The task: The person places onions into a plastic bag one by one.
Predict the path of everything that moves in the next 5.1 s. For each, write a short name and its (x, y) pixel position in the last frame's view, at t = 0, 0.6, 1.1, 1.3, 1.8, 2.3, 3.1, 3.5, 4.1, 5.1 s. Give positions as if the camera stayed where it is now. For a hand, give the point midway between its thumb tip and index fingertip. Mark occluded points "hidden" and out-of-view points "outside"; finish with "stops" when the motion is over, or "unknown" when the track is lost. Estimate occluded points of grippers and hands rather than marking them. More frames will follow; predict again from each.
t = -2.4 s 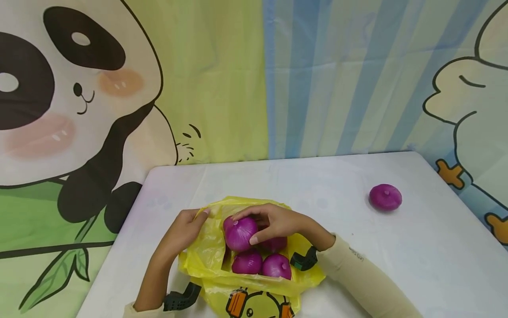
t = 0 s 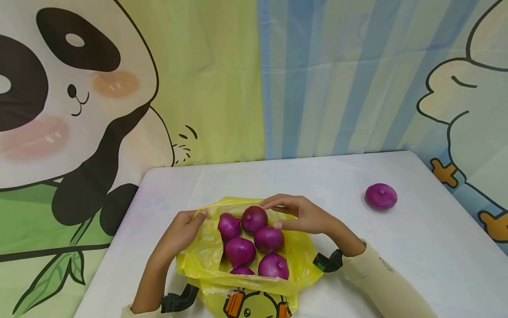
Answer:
purple onion: (381, 197) (381, 197) (381, 197) (381, 197) (381, 197) (381, 197) (381, 197) (381, 198) (367, 195) (339, 195)
right hand: (268, 219) (294, 202) (326, 198) (340, 194) (374, 179) (392, 175) (376, 186) (373, 189) (360, 188) (332, 190)

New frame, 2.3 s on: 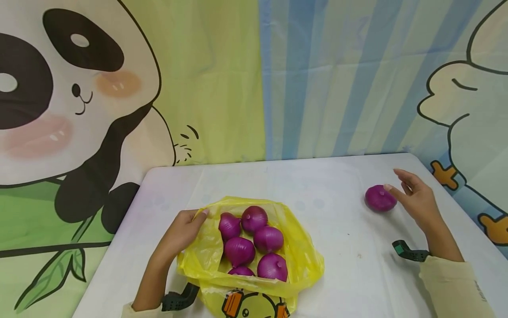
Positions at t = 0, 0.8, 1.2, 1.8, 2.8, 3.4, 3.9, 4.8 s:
purple onion: (380, 199) (379, 197) (379, 199) (366, 196) (337, 195) (308, 194) (275, 209) (249, 237)
right hand: (391, 176) (376, 187) (373, 191) (360, 189) (331, 190) (303, 192) (267, 206) (238, 234)

